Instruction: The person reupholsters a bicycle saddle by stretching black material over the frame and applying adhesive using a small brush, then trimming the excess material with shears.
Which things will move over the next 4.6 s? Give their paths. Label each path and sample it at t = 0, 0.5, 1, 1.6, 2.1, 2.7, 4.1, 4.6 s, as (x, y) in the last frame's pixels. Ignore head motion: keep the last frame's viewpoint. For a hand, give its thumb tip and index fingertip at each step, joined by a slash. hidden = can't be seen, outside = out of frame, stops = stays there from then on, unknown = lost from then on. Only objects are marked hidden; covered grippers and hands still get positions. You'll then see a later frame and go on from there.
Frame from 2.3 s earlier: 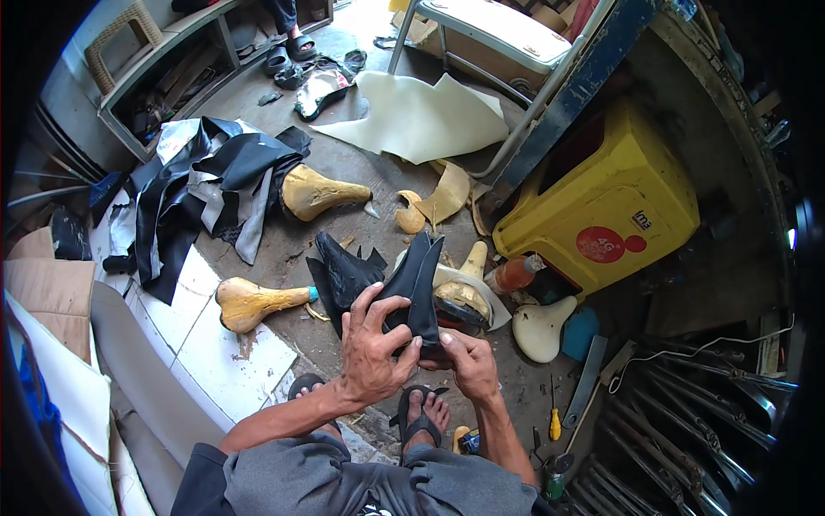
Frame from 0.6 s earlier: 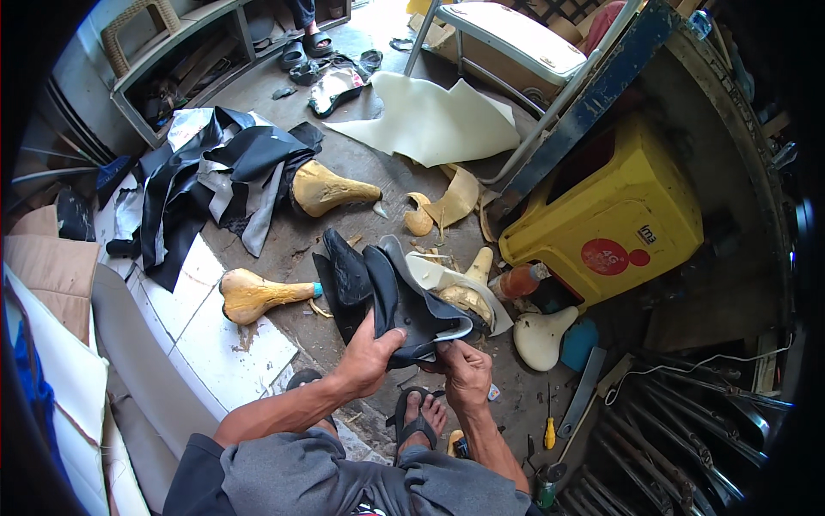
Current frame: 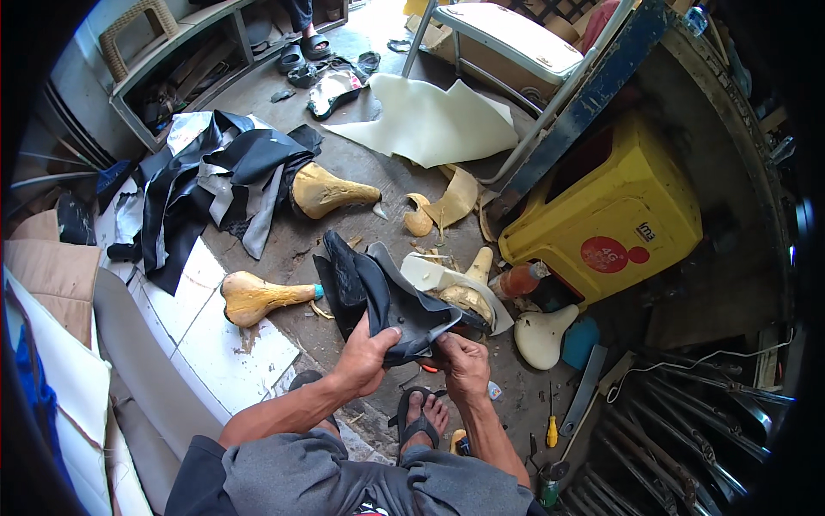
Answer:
bicycle saddle with loose black cover: (406, 316) (405, 319) (406, 318) (402, 317) (408, 315) (405, 317) (411, 371) (417, 372)
left hand: (397, 330)/(400, 305) (393, 325)/(406, 322) (401, 332)/(401, 311) (388, 322)/(403, 319) (400, 330)/(407, 315) (394, 318)/(409, 312) (406, 346)/(416, 334) (408, 360)/(410, 347)
right hand: (442, 334)/(426, 335) (435, 343)/(425, 334) (434, 344)/(432, 342) (424, 345)/(422, 326) (424, 348)/(435, 335) (442, 334)/(430, 328) (427, 355)/(428, 336) (432, 350)/(428, 333)

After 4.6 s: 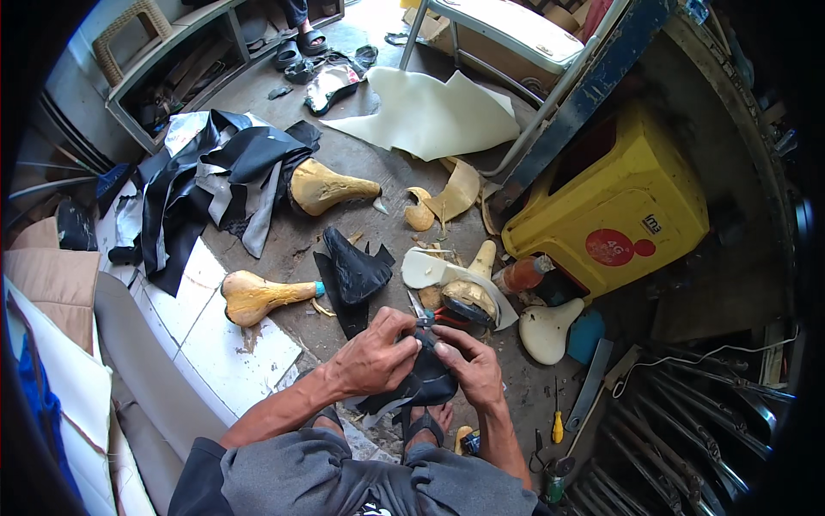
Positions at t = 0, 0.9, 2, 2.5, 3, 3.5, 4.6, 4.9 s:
bicycle saddle with loose black cover: (420, 370) (418, 357) (412, 357) (412, 366) (409, 365) (399, 350) (406, 352) (406, 351)
small white glue bottle: (498, 387) (498, 387) (498, 387) (498, 387) (498, 387) (489, 386) (415, 334) (420, 335)
left hand: (411, 358)/(413, 346) (421, 344)/(414, 335) (408, 352)/(422, 318) (417, 357)/(431, 338) (402, 343)/(415, 329) (387, 325)/(396, 309) (395, 322)/(403, 304) unknown
right hand: (436, 348)/(432, 330) (433, 342)/(430, 335) (430, 353)/(439, 323) (429, 358)/(440, 330) (438, 347)/(443, 326) (489, 394)/(497, 383) (414, 339)/(422, 343) (418, 338)/(425, 343)

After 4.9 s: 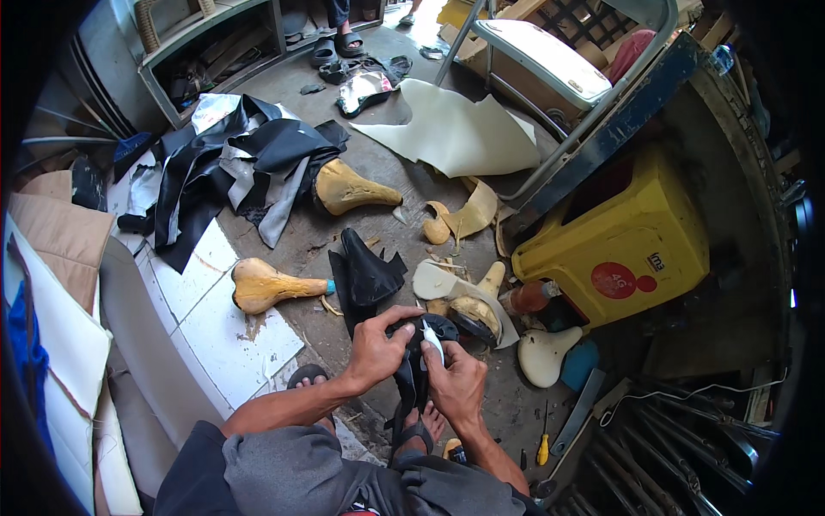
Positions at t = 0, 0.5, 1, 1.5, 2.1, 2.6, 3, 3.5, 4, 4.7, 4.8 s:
bicycle saddle with loose black cover: (414, 357) (413, 357) (417, 359) (420, 370) (414, 368) (417, 366) (410, 370) (414, 337) (410, 345) (406, 362) (406, 359)
small white glue bottle: (433, 342) (474, 343) (498, 421) hidden hidden hidden hidden hidden hidden hidden hidden
right hand: (429, 346)/(434, 351) (473, 352)/(466, 355) (490, 419)/(503, 419) (437, 332)/(427, 330) (425, 330)/(418, 323) (427, 330)/(422, 322) (418, 335)/(418, 328) (424, 328)/(427, 302) (424, 332)/(438, 299) (426, 337)/(428, 320) (426, 332)/(432, 311)

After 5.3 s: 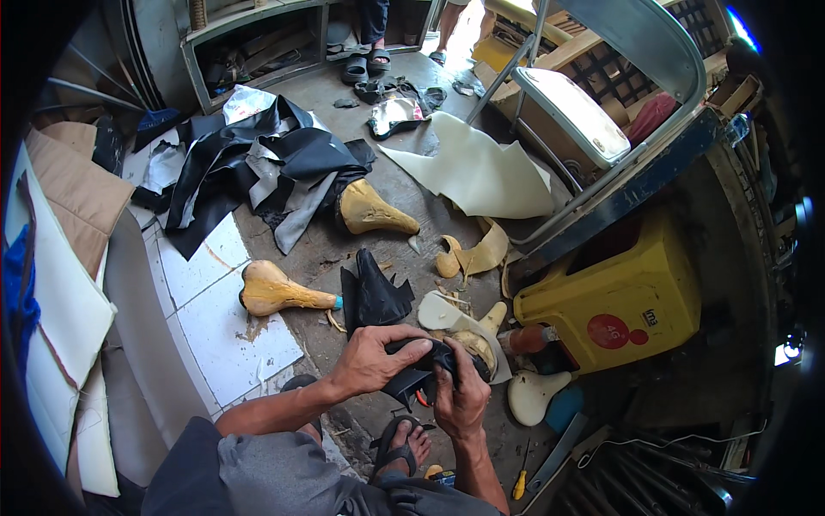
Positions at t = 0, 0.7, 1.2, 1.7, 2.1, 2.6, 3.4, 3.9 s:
bicycle saddle with loose black cover: (416, 368) (426, 339) (436, 340) (420, 346) (403, 353) (399, 365) (394, 328) (394, 343)
left hand: (426, 345)/(426, 338) (428, 374)/(428, 354) (421, 372)/(419, 342) (393, 313)/(411, 315) (414, 347)/(425, 326) (410, 377)/(414, 354) (384, 337)/(378, 333) (398, 362)/(390, 355)
right hand: (437, 364)/(450, 339) (467, 368)/(451, 332) (453, 360)/(456, 333) (454, 361)/(437, 334) (448, 359)/(453, 330) (434, 358)/(438, 345) (444, 363)/(464, 340) (420, 393)/(440, 356)

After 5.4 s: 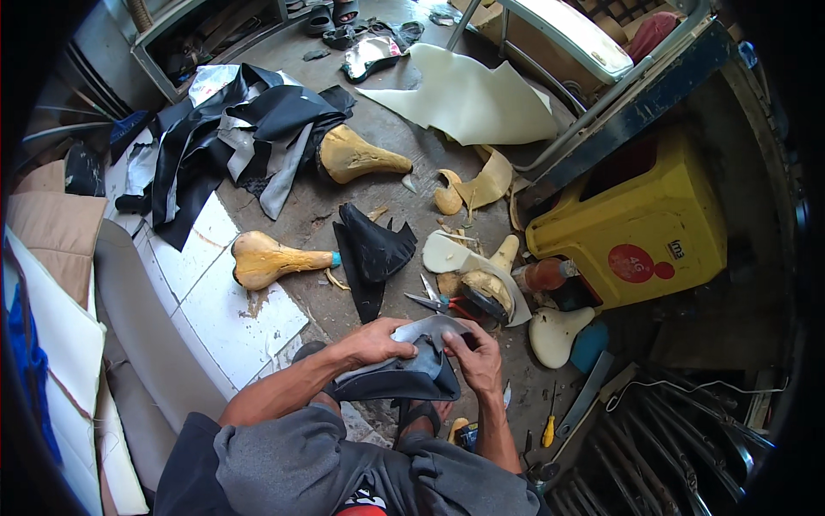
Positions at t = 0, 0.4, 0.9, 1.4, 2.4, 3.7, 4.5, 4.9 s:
bicycle saddle with loose black cover: (405, 369) (409, 362) (414, 363) (411, 361) (414, 364) (414, 375) (410, 395) (408, 398)
small white glue bottle: (507, 395) (509, 390) (511, 385) (451, 343) (444, 337) hidden hidden hidden
left hand: (414, 352)/(421, 337) (411, 347)/(418, 336) (414, 344)/(419, 333) (419, 339)/(422, 337) (423, 340)/(425, 338) (427, 357)/(426, 346) (412, 364)/(430, 346) (415, 361)/(429, 354)
right hand: (453, 327)/(448, 323) (494, 381)/(507, 374) (499, 388)/(508, 390) (447, 348)/(459, 343) (439, 343)/(451, 337) (440, 341)/(442, 333) (442, 378)/(429, 349) (448, 382)/(430, 355)

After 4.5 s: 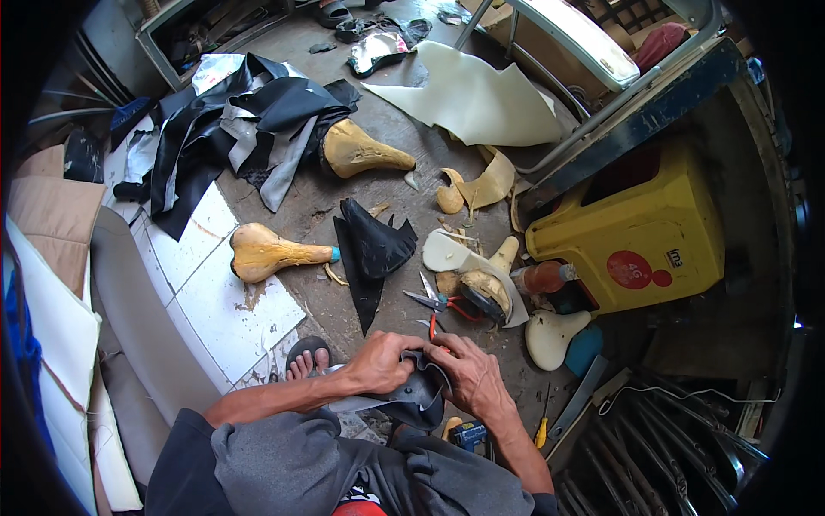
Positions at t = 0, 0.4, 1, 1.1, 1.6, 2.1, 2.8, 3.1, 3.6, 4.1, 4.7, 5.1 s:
bicycle saddle with loose black cover: (407, 393) (405, 396) (406, 394) (405, 392) (424, 364) (414, 374) (408, 388) (406, 386) (403, 371) (398, 377) (404, 363) (408, 362)
left hand: (410, 363)/(428, 345) (413, 360)/(427, 353) (423, 353)/(433, 348) (418, 344)/(426, 336) (421, 330)/(436, 315) (418, 350)/(438, 336) (421, 356)/(434, 345) (413, 354)/(430, 353) (399, 331)/(415, 326) (397, 338)/(415, 337) (394, 320)/(406, 316) (400, 322)/(412, 317)
right hand: (439, 377)/(428, 348) (446, 381)/(429, 354) (444, 375)/(425, 353) (439, 370)/(423, 343) (466, 320)/(451, 315) (449, 346)/(442, 345) (444, 362)/(452, 359) (443, 352)/(446, 353) (450, 348)/(433, 333) (440, 360)/(431, 344) (446, 329)/(430, 325) (441, 322)/(427, 325)

